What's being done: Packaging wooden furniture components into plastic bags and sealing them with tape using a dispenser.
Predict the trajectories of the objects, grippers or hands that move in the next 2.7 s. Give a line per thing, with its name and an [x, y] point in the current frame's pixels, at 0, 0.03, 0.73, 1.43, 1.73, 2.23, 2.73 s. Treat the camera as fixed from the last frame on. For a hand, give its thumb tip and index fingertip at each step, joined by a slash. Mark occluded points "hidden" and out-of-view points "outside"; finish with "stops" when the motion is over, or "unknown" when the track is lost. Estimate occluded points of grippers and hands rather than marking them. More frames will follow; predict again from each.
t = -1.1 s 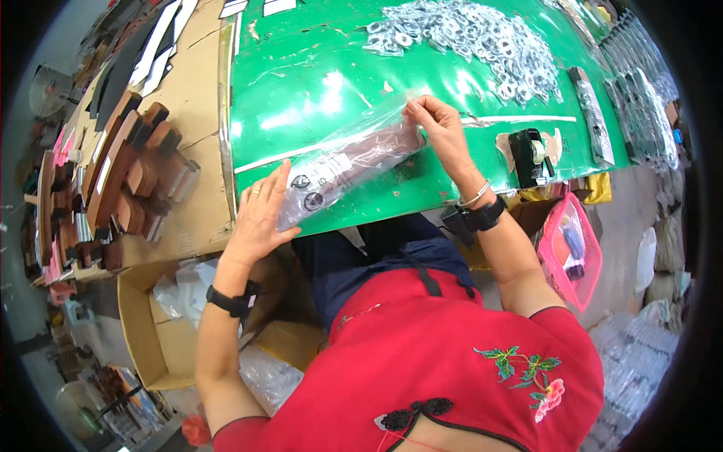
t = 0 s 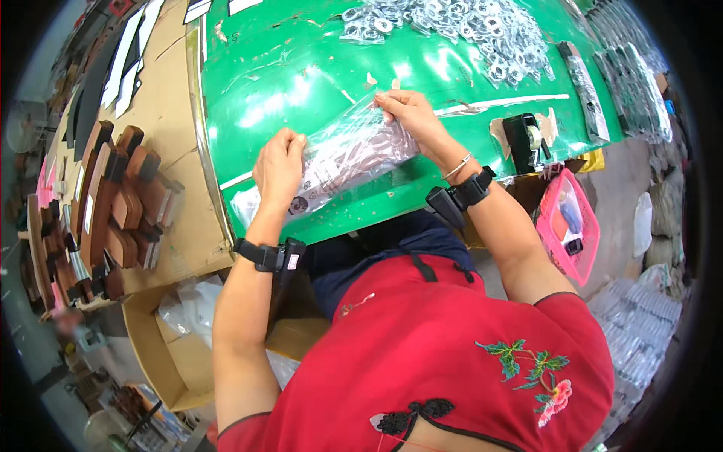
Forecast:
wooden parts in clear plastic bag: [339, 162] [340, 161] [331, 162] [346, 163] [358, 172] [356, 181] [359, 182]
left hand: [302, 137]/[297, 146] [301, 136]/[298, 145] [284, 230]/[256, 154] [322, 196]/[293, 148] [329, 185]/[316, 172] [346, 201]/[329, 185] [353, 213]/[338, 197]
right hand: [376, 96]/[371, 110] [375, 96]/[371, 110] [386, 94]/[378, 105] [429, 110]/[415, 112] [427, 122]/[419, 122] [427, 115]/[420, 115] [417, 112]/[412, 117]

